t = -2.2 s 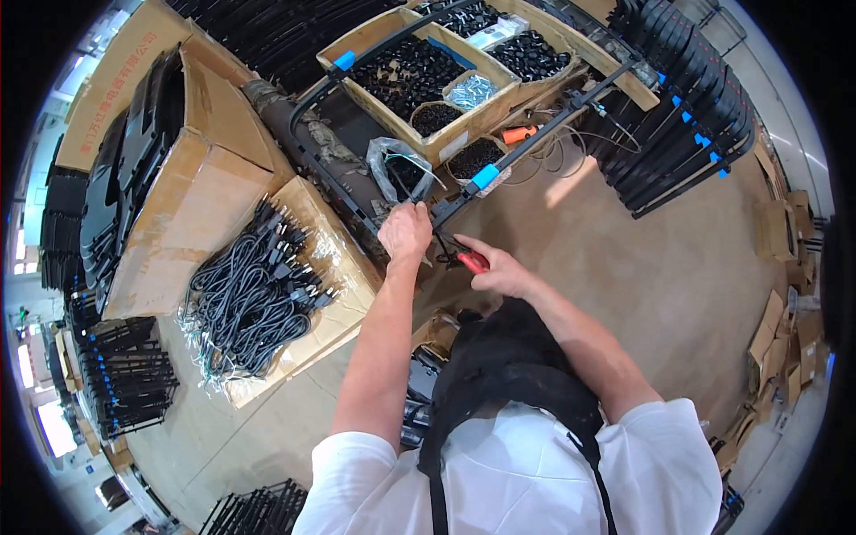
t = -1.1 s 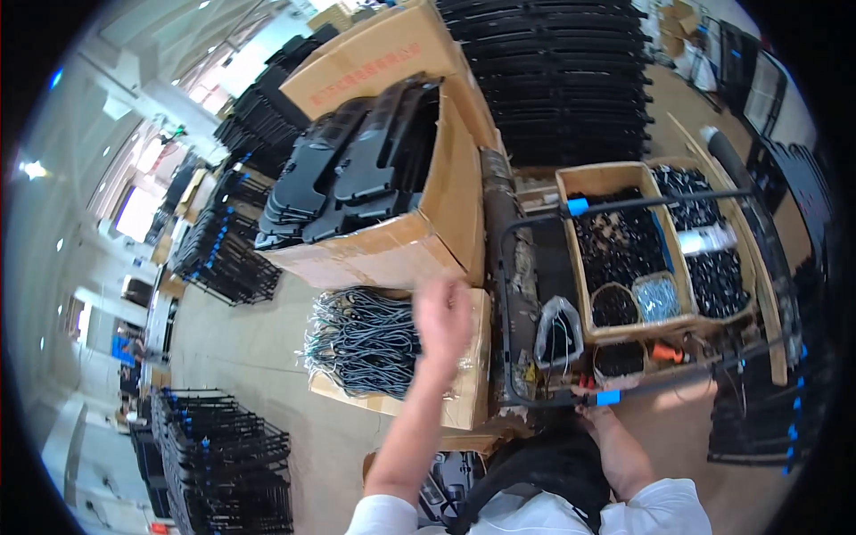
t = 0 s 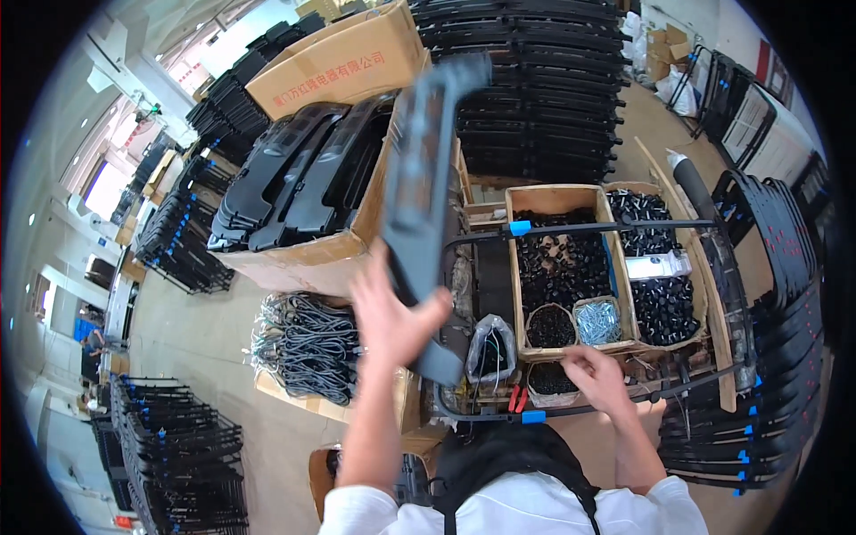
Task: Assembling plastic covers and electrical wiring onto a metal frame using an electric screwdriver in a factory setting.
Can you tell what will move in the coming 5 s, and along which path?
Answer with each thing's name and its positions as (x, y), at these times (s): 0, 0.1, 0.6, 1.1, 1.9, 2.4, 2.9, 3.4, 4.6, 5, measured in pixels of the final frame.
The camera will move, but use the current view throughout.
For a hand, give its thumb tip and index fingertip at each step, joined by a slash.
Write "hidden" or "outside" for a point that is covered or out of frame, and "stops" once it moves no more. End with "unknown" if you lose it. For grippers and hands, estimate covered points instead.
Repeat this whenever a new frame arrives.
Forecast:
black vented plastic cover: (420, 214) (442, 275) (456, 309) (454, 306) (455, 319) (455, 319) (455, 319) (455, 319) (455, 319) (460, 325)
orange power screwdriver: (607, 372) (607, 372) (607, 372) (607, 372) (604, 372) (629, 375) (639, 441) (633, 367) (481, 304) (451, 304)
handful of black screws: hidden hidden hidden hidden hidden (550, 390) (564, 383) (548, 368) hidden hidden
left hand: (437, 296)/(371, 246) (466, 346)/(410, 308) (478, 368)/(434, 349) (494, 362)/(474, 345) (537, 393)/(542, 388) (559, 381)/(557, 389) (575, 370)/(577, 380) (542, 345)/(552, 349) (444, 369)/(453, 362) (455, 387)/(440, 376)
right hand: (565, 370)/(564, 354) (530, 355)/(529, 340) (476, 361)/(483, 344) (574, 380)/(564, 370) (586, 372)/(579, 378) (614, 371)/(611, 372) (619, 441)/(631, 424) (606, 382)/(616, 349) (462, 320)/(466, 287) (438, 320)/(436, 292)

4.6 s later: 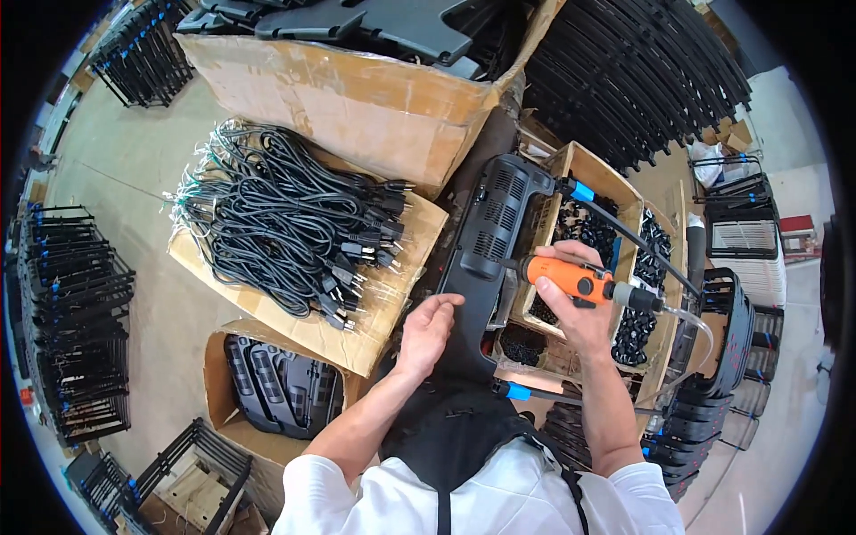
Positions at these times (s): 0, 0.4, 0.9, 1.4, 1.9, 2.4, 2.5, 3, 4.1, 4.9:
orange power screwdriver: (572, 280) (532, 255) (522, 250) (518, 249) (524, 248) (507, 246) (509, 242) (547, 280) (563, 446) (559, 430)
handful of black screws: hidden hidden hidden hidden hidden hidden hidden (470, 379) (479, 417) hidden
left hand: (449, 307)/(459, 302) (448, 330)/(431, 308) (452, 317)/(434, 301) (450, 314)/(438, 307) (455, 314)/(443, 305) (454, 314)/(441, 304) (454, 315)/(440, 305) (469, 353)/(484, 361) (479, 394)/(492, 397) (419, 349)/(409, 329)
right hand: (540, 284)/(559, 247) (500, 262)/(512, 226) (492, 259)/(502, 226) (489, 259)/(496, 225) (493, 259)/(500, 223) (480, 258)/(480, 232) (481, 257)/(481, 231) (514, 292)/(528, 250) (538, 447)/(556, 420) (534, 427)/(557, 402)

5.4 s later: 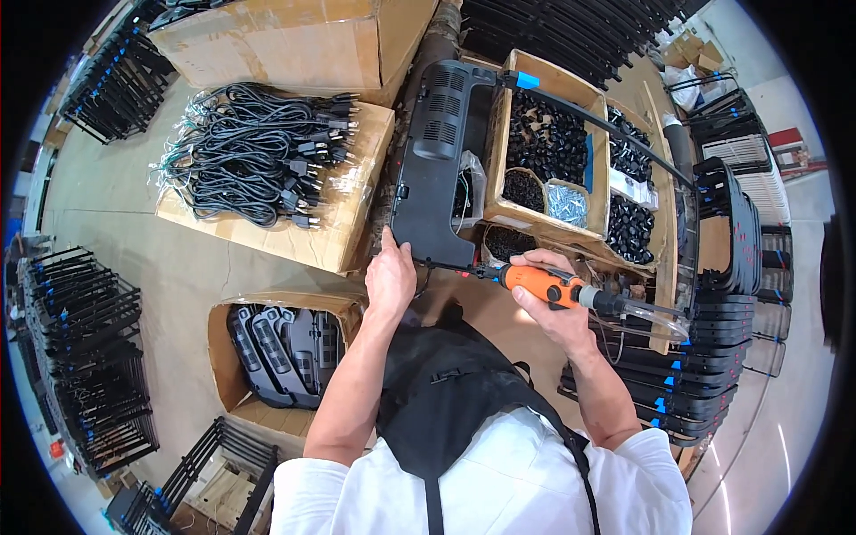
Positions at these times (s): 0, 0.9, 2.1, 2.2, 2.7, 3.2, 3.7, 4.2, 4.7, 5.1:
orange power screwdriver: (547, 285) (509, 266) (510, 273) (506, 271) (480, 256) (467, 261) (480, 243) (458, 214) (437, 209) (425, 206)
handful of black screws: hidden hidden (446, 295) (448, 293) (448, 311) (435, 310) (422, 275) (427, 255) (427, 277) (440, 233)
left hand: (405, 246)/(383, 231) (386, 248)/(396, 251) (437, 268)/(454, 270) (435, 266)/(454, 268) (447, 285)/(462, 288) (434, 281)/(445, 284) (411, 249)/(424, 249) (417, 230)/(433, 232) (425, 247)/(442, 254) (413, 241)/(427, 247)
right hand: (517, 293)/(528, 257) (488, 283)/(484, 256) (484, 290)/(483, 250) (479, 288)/(478, 248) (455, 273)/(451, 242) (447, 277)/(438, 248) (454, 262)/(452, 222) (433, 228)/(433, 190) (415, 226)/(412, 199) (410, 224)/(405, 194)

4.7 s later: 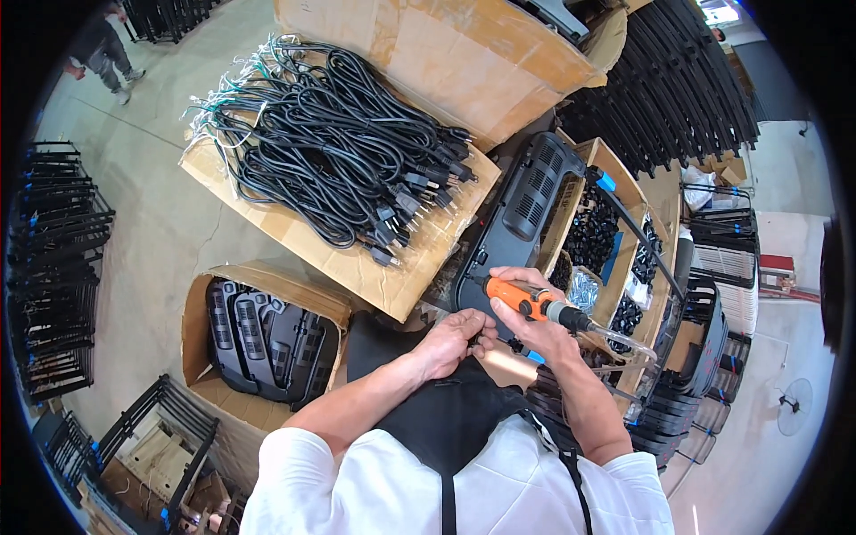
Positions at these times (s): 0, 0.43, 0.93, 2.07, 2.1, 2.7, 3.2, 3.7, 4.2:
orange power screwdriver: (522, 298) (514, 292) (611, 268) (627, 170) (626, 169) (618, 162) (638, 166) (611, 140) (600, 137)
handful of black screws: (473, 340) (497, 304) (522, 263) hidden hidden (564, 206) (566, 186) (565, 205) (555, 198)
left hand: (480, 312)/(492, 324) (470, 303)/(480, 312) (521, 232)/(531, 239) (567, 220)/(568, 223) (566, 218)/(567, 221) (563, 184)/(570, 194) (557, 162)/(568, 165) (565, 183)/(570, 183) (551, 174)/(559, 179)
right hand: (496, 304)/(503, 279) (493, 301)/(499, 273) (590, 275)/(600, 242) (615, 169)/(617, 153) (613, 168)/(615, 153) (609, 166)/(609, 152) (622, 167)/(625, 146) (594, 144)/(598, 126) (585, 145)/(585, 131)

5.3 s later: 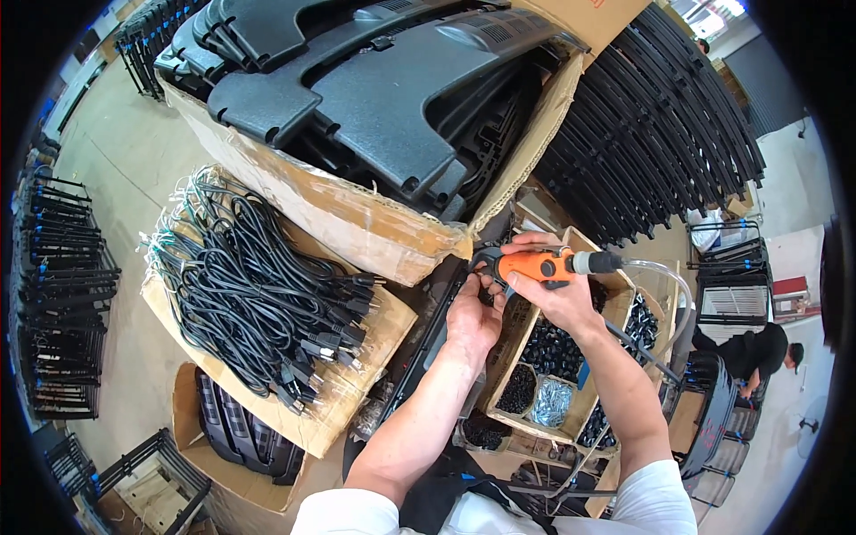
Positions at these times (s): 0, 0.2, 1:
orange power screwdriver: (539, 265) (517, 266) (573, 318)
handful of black screws: (486, 296) (485, 305) (453, 398)
left hand: (467, 274)/(480, 270) (473, 284)/(485, 280) (453, 376)/(466, 377)
right hand: (510, 278)/(516, 242) (493, 281)/(496, 251) (541, 332)/(558, 292)

